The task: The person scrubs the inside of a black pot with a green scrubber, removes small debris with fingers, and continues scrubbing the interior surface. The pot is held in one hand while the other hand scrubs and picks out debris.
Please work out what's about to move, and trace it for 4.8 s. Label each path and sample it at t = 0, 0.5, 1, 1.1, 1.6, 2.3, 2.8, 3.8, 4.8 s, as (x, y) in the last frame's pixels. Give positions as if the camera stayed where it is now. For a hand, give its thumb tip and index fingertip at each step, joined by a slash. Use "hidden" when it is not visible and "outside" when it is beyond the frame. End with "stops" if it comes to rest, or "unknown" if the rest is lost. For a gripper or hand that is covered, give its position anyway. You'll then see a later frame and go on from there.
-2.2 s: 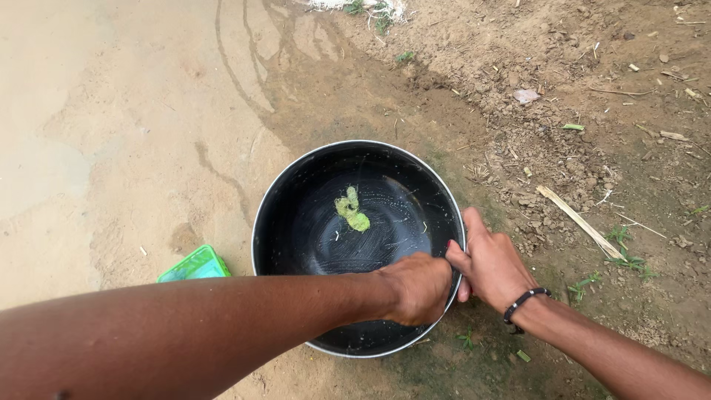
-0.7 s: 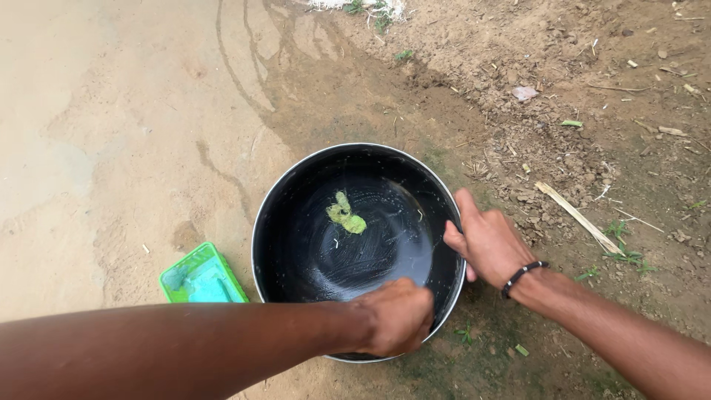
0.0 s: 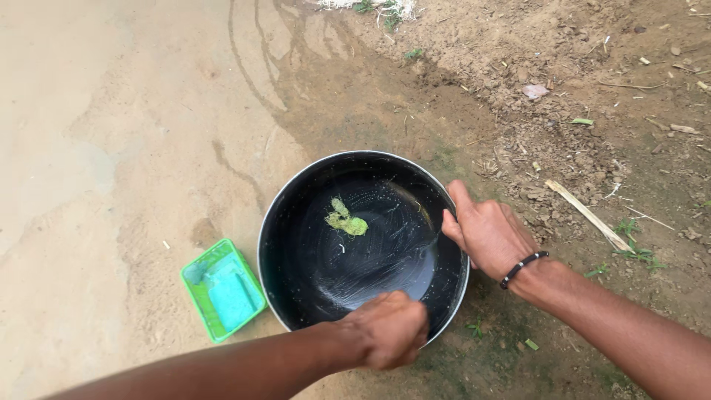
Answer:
black pot with silver rim: (363, 254) (356, 261) (356, 259) (355, 259) (358, 255) (362, 253) (363, 254) (364, 253) (357, 271)
short pale straw stick: hidden hidden (441, 316) (438, 319) (411, 346) hidden hidden hidden hidden
left hand: (416, 341)/(413, 336) (418, 337)/(418, 338) (426, 317)/(429, 311) (423, 324)/(422, 324) (396, 349)/(395, 347) (442, 311)/(441, 320) (425, 302)/(437, 316) (426, 298)/(441, 314) (428, 294)/(428, 308)
right hand: (445, 213)/(458, 206) (436, 209)/(454, 194) (437, 208)/(453, 193) (437, 209)/(453, 194) (440, 208)/(456, 194) (447, 206)/(462, 193) (447, 206)/(461, 195) (449, 205)/(464, 195) (456, 241)/(470, 276)

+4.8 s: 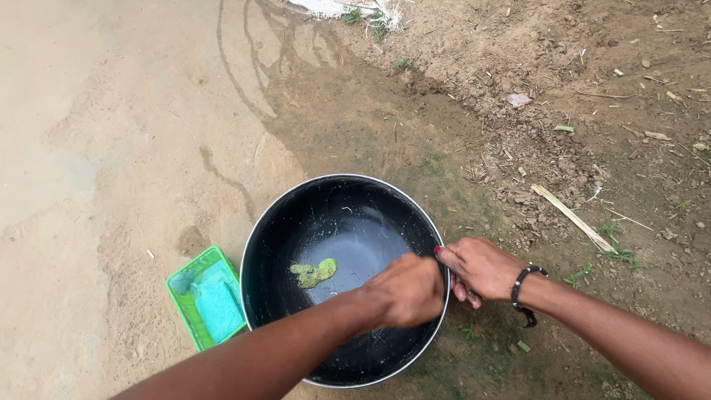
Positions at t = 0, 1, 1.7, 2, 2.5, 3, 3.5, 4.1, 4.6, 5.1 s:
black pot with silver rim: (344, 280) (347, 280) (357, 265) (357, 265) (357, 265) (357, 265) (357, 265) (357, 262) (356, 259) (356, 257)
short pale straw stick: hidden (432, 318) (406, 257) (403, 255) (384, 280) (382, 281) (301, 203) (450, 273) (453, 275) (451, 286)
left hand: (415, 301)/(415, 315) (422, 315)/(431, 316) (399, 262)/(400, 256) (395, 262)/(402, 259) (402, 263)/(406, 261) (401, 251)/(407, 246) (293, 164)/(302, 165) (444, 271)/(442, 275) (446, 270)/(445, 278) (438, 280)/(435, 293)
right hand: (441, 247)/(455, 281) (433, 231)/(454, 264) (420, 260)/(419, 276) (417, 258)/(412, 264) (416, 258)/(416, 263) (411, 259)/(415, 266) (430, 266)/(441, 275) (455, 245)/(451, 241) (454, 245)/(451, 247) (455, 245)/(460, 235)

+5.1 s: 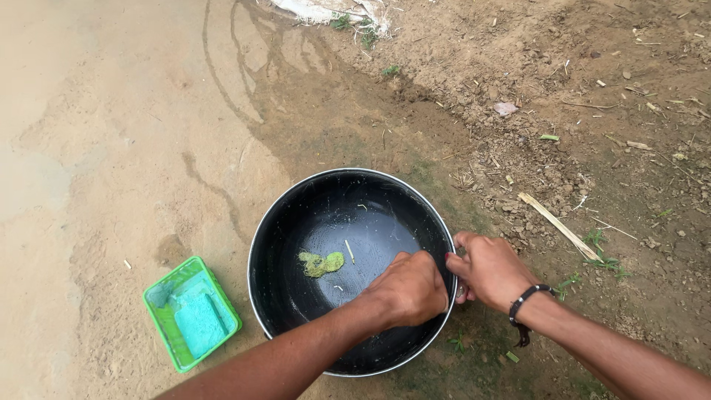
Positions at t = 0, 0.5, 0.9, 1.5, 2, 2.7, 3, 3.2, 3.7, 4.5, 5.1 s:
black pot with silver rim: (352, 272) (351, 279) (352, 284) (351, 286) (350, 280) (346, 297) (345, 294) (347, 280) stops
short pale straw stick: (447, 303) (445, 314) (445, 322) hidden hidden hidden (336, 361) (360, 355) (422, 339) (437, 320) (409, 271)
left hand: (434, 297)/(432, 309) (441, 312)/(435, 314) (427, 314)/(428, 323) (432, 317)/(433, 326) (415, 324)/(421, 341) (423, 335)/(422, 346) (397, 378)/(392, 378) (401, 351)/(404, 357) (407, 326)/(412, 329) (419, 307)/(422, 325) (383, 354)/(379, 363)
right hand: (451, 261)/(455, 250) (445, 256)/(454, 258) (444, 254)/(454, 256) (441, 276)/(452, 267) (436, 264)/(452, 261) (433, 262)/(438, 257) (423, 242)/(432, 241) (429, 226)/(445, 233) (439, 282)/(450, 302) (437, 274)/(450, 300) (437, 256)/(453, 285)

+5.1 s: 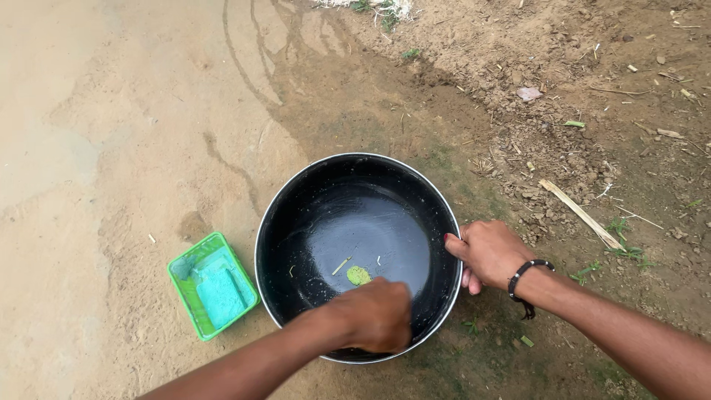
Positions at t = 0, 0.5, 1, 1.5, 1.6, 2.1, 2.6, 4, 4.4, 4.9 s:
short pale straw stick: (419, 248) (396, 203) (403, 223) (391, 224) (392, 236) (422, 272) (443, 288) (424, 240) (433, 207) (412, 223)
straight pale green straw strip: hidden hidden hidden hidden hidden hidden hidden hidden (477, 173) (601, 108)
left hand: (391, 330)/(386, 338) (407, 203)/(414, 206) (410, 188)/(410, 182) (374, 203)/(367, 186) (358, 218)/(374, 177) (396, 271)/(409, 274) (427, 286)/(432, 294) (432, 232)/(430, 231) (438, 197)/(442, 195) (398, 233)/(403, 231)
right hand: (448, 236)/(463, 266) (428, 205)/(423, 220) (412, 239)/(405, 239) (421, 258)/(416, 264) (423, 261)/(418, 265) (455, 233)/(467, 207) (450, 243)/(456, 216) (442, 214)/(435, 226) (496, 163)/(490, 172) (454, 198)/(446, 199)

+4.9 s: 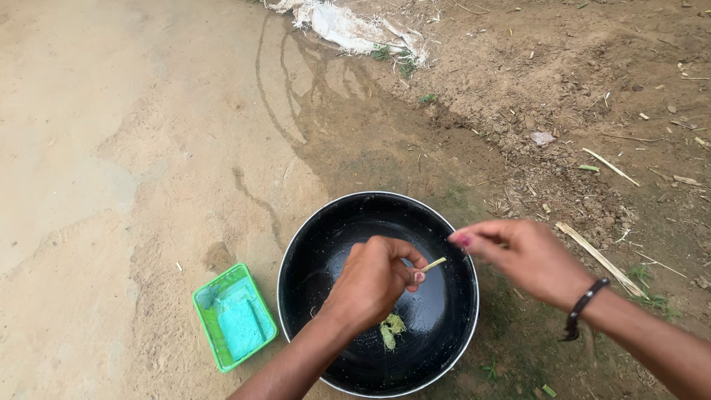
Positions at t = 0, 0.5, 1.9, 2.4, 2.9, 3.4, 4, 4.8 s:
short pale straw stick: (430, 267) (423, 273) hidden hidden hidden (432, 266) (462, 308) hidden
left hand: (416, 275)/(422, 273) (410, 263)/(410, 260) (357, 293)/(355, 290) (370, 282)/(369, 274) (373, 284)/(370, 281) (430, 256)/(430, 249) (454, 301)/(456, 311) (463, 317)/(463, 326)
right hand: (469, 244)/(462, 244) (435, 287)/(434, 289) (483, 240)/(478, 228) (427, 285)/(421, 274) (430, 281)/(423, 272) (435, 283)/(439, 292) (470, 297)/(482, 318) (469, 291)/(480, 318)

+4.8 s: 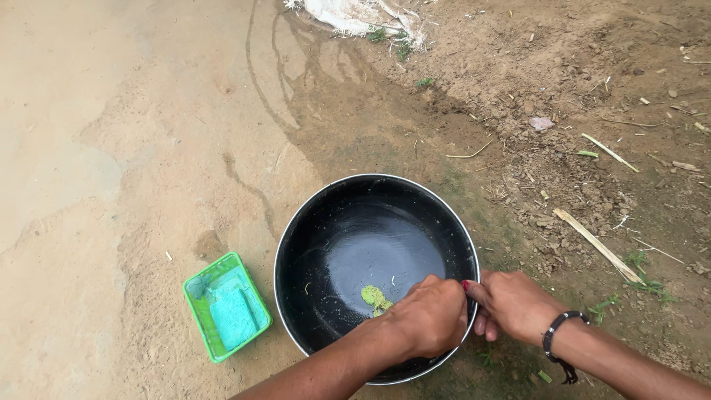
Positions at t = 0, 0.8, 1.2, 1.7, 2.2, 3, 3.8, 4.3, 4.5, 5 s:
black pot with silver rim: (377, 279) (348, 214) (348, 214) (348, 214) (348, 214) (348, 214) (348, 214) (396, 247) (403, 249) (403, 234)
short pale straw stick: hidden hidden (567, 185) hidden hidden hidden (353, 172) (269, 233) (274, 239) (287, 252)
thin curved straw fiber: (470, 154) (470, 154) (470, 154) (470, 154) (470, 154) (447, 151) (379, 112) hidden hidden hidden
left hand: (457, 313)/(457, 323) (493, 235)/(494, 216) (550, 178)/(551, 176) (509, 164)/(526, 167) (488, 179)/(503, 176) (425, 139)/(428, 135) (389, 122)/(388, 129) (297, 275)/(310, 273) (318, 277)/(313, 276) (314, 288)/(318, 282)
right hand: (464, 284)/(476, 311) (524, 234)/(527, 239) (574, 199)/(572, 199) (625, 127)/(614, 115) (609, 116)/(592, 125) (462, 149)/(464, 146) (424, 173)/(434, 150) (432, 203)/(383, 165) (432, 218)/(352, 184) (391, 198)/(318, 177)

